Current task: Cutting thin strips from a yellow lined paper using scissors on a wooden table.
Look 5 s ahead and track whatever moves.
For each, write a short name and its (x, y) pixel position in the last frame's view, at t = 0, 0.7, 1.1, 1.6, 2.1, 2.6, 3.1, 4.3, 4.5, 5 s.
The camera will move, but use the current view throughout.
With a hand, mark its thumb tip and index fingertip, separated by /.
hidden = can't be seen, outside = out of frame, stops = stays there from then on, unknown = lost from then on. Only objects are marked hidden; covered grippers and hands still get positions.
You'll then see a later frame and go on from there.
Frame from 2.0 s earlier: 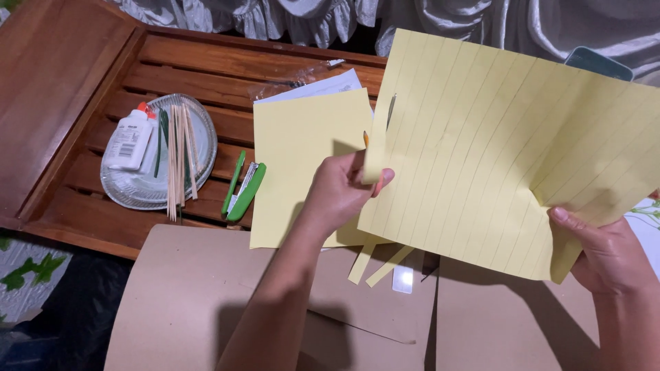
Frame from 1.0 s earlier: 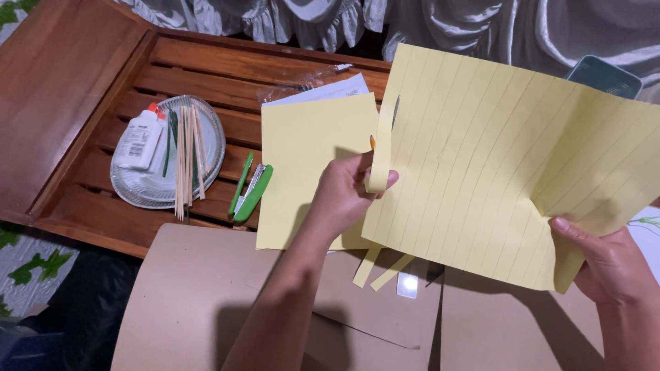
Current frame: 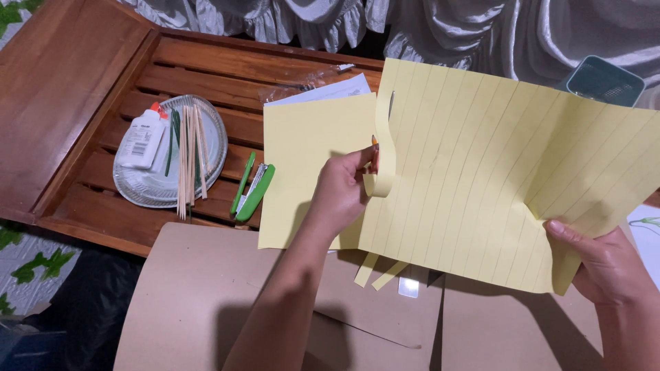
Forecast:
yellow lined paper sheet: (503, 177) (498, 184) (498, 185) (495, 185) (496, 185) (494, 186) (491, 188) (496, 191) (506, 179) (592, 121)
orange-handled scissors: (378, 154) (376, 151) (377, 149) (379, 146) (378, 146) (374, 147) (370, 145) (372, 141) (370, 142) (396, 178)
thin yellow paper strip: hidden hidden hidden hidden hidden hidden (384, 158) (385, 216) (426, 186) (410, 218)
left hand: (383, 170)/(381, 179) (382, 172)/(388, 176) (379, 167)/(378, 184) (385, 170)/(364, 185) (378, 173)/(373, 189) (368, 174)/(367, 176) (376, 155)/(379, 167) (369, 172)/(374, 176) (379, 161)/(379, 162) (402, 196)/(394, 203)
right hand: (550, 225)/(552, 189) (545, 227)/(548, 190) (544, 227)/(543, 193) (541, 230)/(539, 198) (540, 231)/(536, 199) (538, 230)/(534, 196) (535, 231)/(529, 199) (538, 232)/(534, 199) (548, 221)/(550, 192) (616, 203)/(632, 186)

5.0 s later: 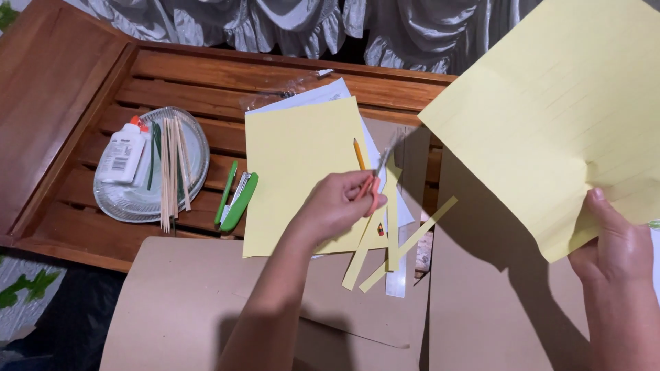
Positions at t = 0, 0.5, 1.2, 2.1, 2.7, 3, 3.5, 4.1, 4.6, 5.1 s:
yellow lined paper sheet: (562, 113) (544, 118) (544, 119) (533, 125) (534, 124) (534, 123) (528, 123) (521, 127) (520, 128) (516, 130)
orange-handled scissors: (375, 178) (384, 189) (380, 187) (383, 181) (382, 179) stops
left hand: (383, 195)/(375, 203) (384, 204)/(383, 186) (381, 202)/(384, 180) (388, 203)/(383, 173) (385, 204)/(388, 182) (387, 205)/(388, 182) (388, 202)/(386, 197) (390, 202)/(382, 206) (388, 201)/(375, 211) (389, 200)/(385, 204)
right hand: (589, 192)/(604, 174) (586, 192)/(608, 166) (588, 191)/(606, 163) (577, 193)/(598, 163) (579, 194)/(598, 161) (578, 194)/(596, 165) (573, 195)/(590, 164) (566, 198)/(585, 164) (566, 198)/(585, 166) (563, 197)/(579, 163)

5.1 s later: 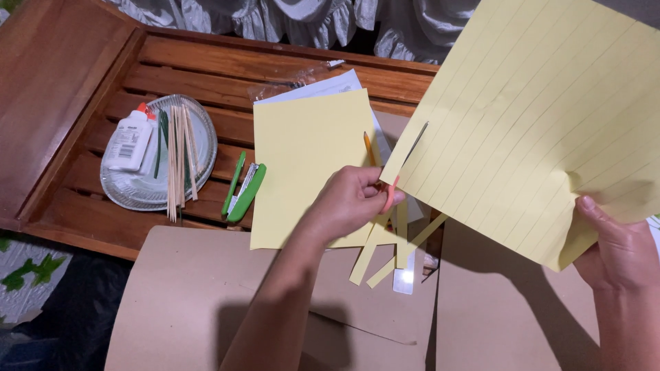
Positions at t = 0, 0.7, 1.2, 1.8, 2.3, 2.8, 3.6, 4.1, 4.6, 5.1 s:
yellow lined paper sheet: (533, 129) (529, 133) (529, 134) (528, 136) (526, 138) (525, 140) (522, 143) (523, 146) (518, 150) (514, 154)
left hand: (401, 198)/(396, 201) (404, 197)/(398, 202) (403, 196)/(389, 209) (406, 190)/(380, 209) (407, 187)/(381, 209) (405, 190)/(382, 209) (404, 190)/(400, 196) (403, 190)/(404, 190) (403, 186)/(406, 184) (401, 183)/(390, 198)
right hand: (579, 199)/(598, 164) (574, 202)/(588, 165) (574, 202)/(590, 165) (569, 202)/(578, 167) (569, 203)/(576, 167) (569, 203)/(575, 170) (562, 207)/(566, 174) (561, 208)/(565, 172) (555, 209)/(560, 172) (547, 209)/(551, 175)

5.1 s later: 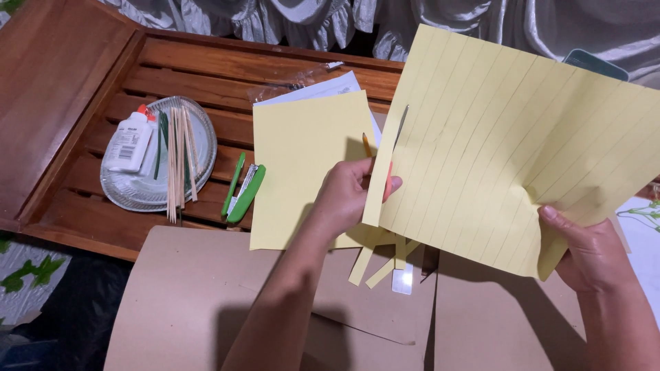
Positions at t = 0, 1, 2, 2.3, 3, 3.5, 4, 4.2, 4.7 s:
yellow lined paper sheet: (510, 155) (513, 163) (510, 164) (509, 166) (505, 170) (503, 175) (498, 181) (497, 181) (494, 186)
orange-handled scissors: (392, 160) (394, 162) (393, 158) (392, 156) (389, 153) (385, 149) (384, 145) stops
left hand: (399, 183)/(388, 198) (398, 185)/(393, 194) (400, 183)/(404, 172) (399, 181)/(390, 192) (395, 177)/(398, 172) (393, 172)/(392, 180) (393, 170)/(379, 188) (391, 169)/(385, 181) (389, 167)/(379, 181)
right hand: (543, 209)/(547, 175) (544, 216)/(551, 179) (532, 216)/(546, 177) (528, 217)/(542, 178) (524, 220)/(538, 177) (521, 223)/(527, 185) (518, 227)/(521, 194) (517, 227)/(522, 193) (515, 229)/(516, 195)

